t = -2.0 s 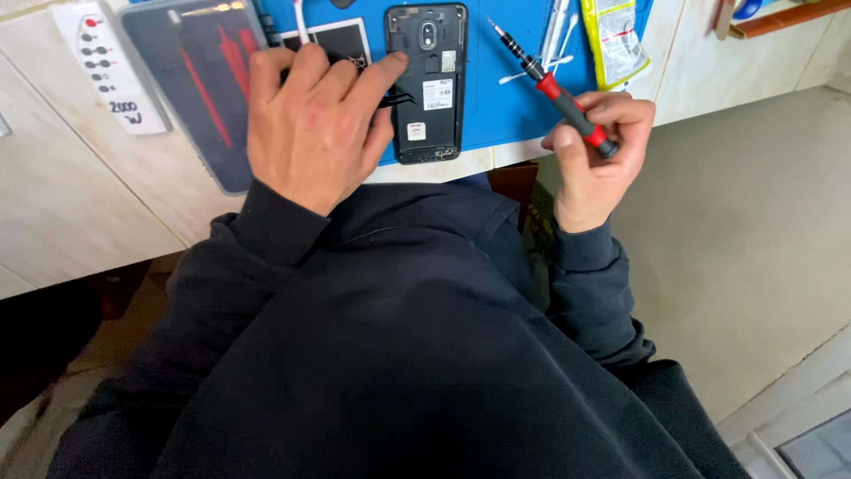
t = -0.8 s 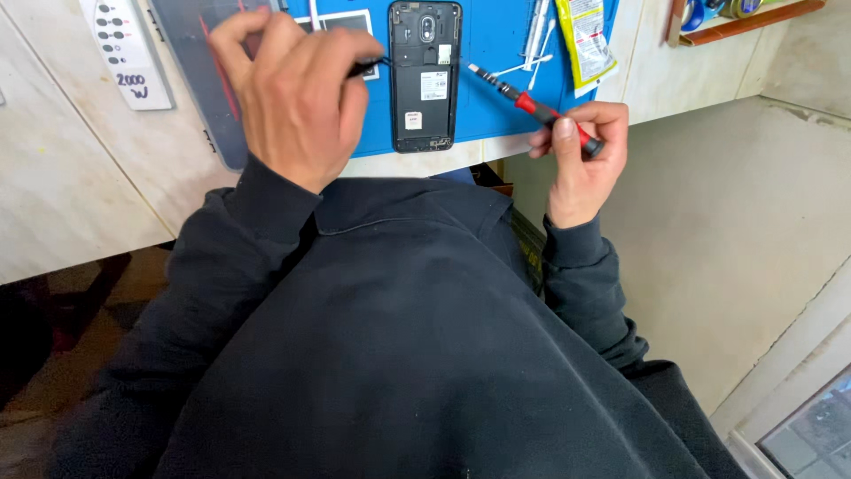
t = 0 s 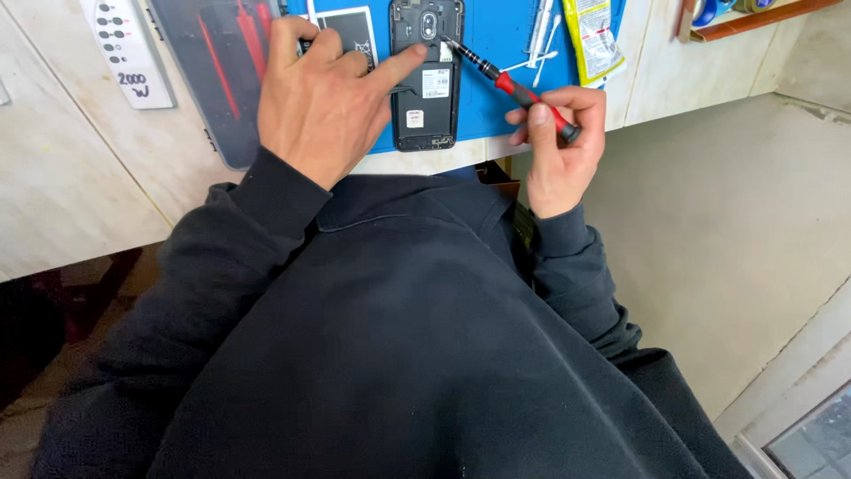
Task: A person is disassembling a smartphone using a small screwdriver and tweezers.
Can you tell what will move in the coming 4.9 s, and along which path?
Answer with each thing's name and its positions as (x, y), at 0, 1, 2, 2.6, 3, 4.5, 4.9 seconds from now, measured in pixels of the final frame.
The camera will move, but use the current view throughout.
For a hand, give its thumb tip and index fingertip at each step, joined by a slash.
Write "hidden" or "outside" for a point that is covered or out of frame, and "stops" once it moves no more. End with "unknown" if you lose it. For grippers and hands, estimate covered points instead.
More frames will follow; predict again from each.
red and black precision screwdriver: (516, 90) (514, 94) (493, 90) (490, 83) (483, 84) (511, 79) (508, 84)
right hand: (541, 105)/(548, 106) (524, 117)/(541, 114) (507, 111)/(518, 113) (505, 97)/(517, 99) (509, 104)/(502, 111) (528, 93)/(543, 86) (525, 103)/(532, 109)

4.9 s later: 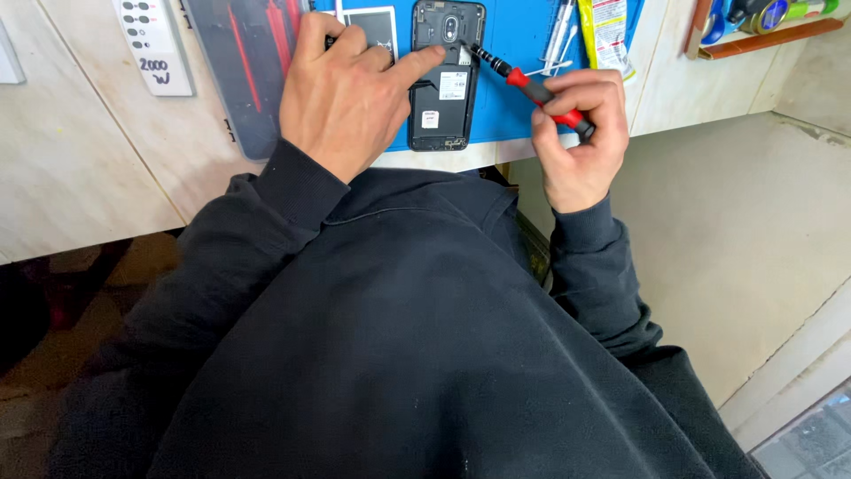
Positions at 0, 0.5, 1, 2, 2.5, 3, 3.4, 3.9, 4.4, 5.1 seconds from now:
red and black precision screwdriver: (528, 87) (531, 93) (523, 100) (515, 98) (513, 97) (513, 97) (512, 98) (521, 104) (544, 100) (557, 82)
black curved tweezers: (414, 84) (413, 84) (415, 83) (415, 82) (415, 83) (414, 83) (424, 78) (436, 71) (435, 74) (422, 58)
left hand: (401, 65)/(438, 40) (407, 71)/(436, 35) (405, 69)/(439, 39) (405, 71)/(436, 41) (406, 69)/(436, 42) (404, 68)/(434, 44) (416, 61)/(460, 31) (416, 60)/(458, 40) (411, 63)/(457, 43) (422, 49)/(432, 48)
right hand: (543, 107)/(550, 112) (559, 112)/(546, 102) (528, 118)/(537, 108) (520, 116)/(533, 102) (518, 117)/(531, 103) (519, 115)/(531, 104) (518, 114)/(529, 104) (526, 123)/(539, 109) (548, 121)/(563, 105) (563, 103)/(584, 98)

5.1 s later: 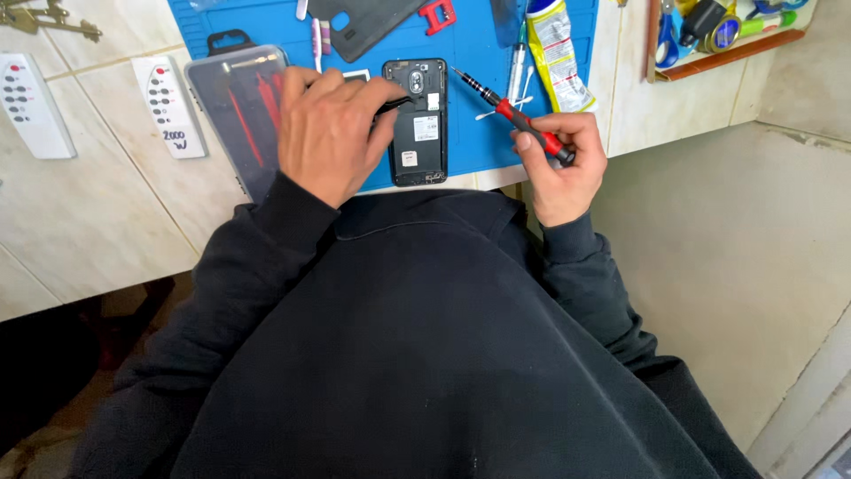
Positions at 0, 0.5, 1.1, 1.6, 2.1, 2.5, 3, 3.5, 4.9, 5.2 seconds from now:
red and black precision screwdriver: (513, 114) (491, 122) (502, 123) (525, 136) (526, 137) (527, 138) (527, 139) (525, 141) (511, 123) (495, 111)
black curved tweezers: (388, 106) (405, 114) (402, 114) (386, 120) (385, 118) (386, 123) (387, 122) (387, 125) (370, 111) (381, 111)
left hand: (387, 99)/(395, 98) (383, 107)/(410, 94) (390, 106)/(402, 102) (437, 139)/(441, 106) (435, 125)/(436, 115) (434, 130)/(435, 121) (432, 124)/(432, 122) (431, 126)/(430, 121) (405, 111)/(407, 92) (374, 97)/(383, 97)
right hand: (521, 133)/(540, 126) (503, 135)/(513, 125) (518, 128)/(529, 125) (561, 128)/(566, 131) (564, 130)/(571, 133) (565, 134)/(569, 133) (562, 135)/(568, 134) (557, 136)/(565, 138) (544, 134)/(563, 116) (514, 121)/(535, 104)

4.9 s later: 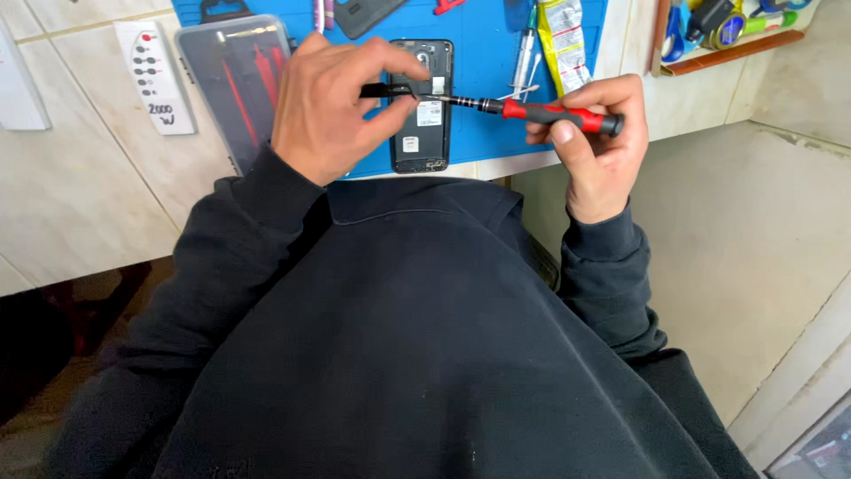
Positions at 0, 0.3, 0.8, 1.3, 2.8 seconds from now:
red and black precision screwdriver: (524, 110) (507, 97) (492, 87) (476, 93) (468, 116)
black curved tweezers: (376, 90) (386, 92) (391, 96) stops
left hand: (412, 93)/(416, 72) (378, 76)/(389, 77) (383, 82)/(404, 80) (385, 81)/(405, 79) (382, 91)/(391, 88)
right hand: (559, 123)/(577, 105) (527, 108)/(548, 91) (509, 95)/(522, 83) (492, 104)/(497, 98) (456, 128)/(489, 136)

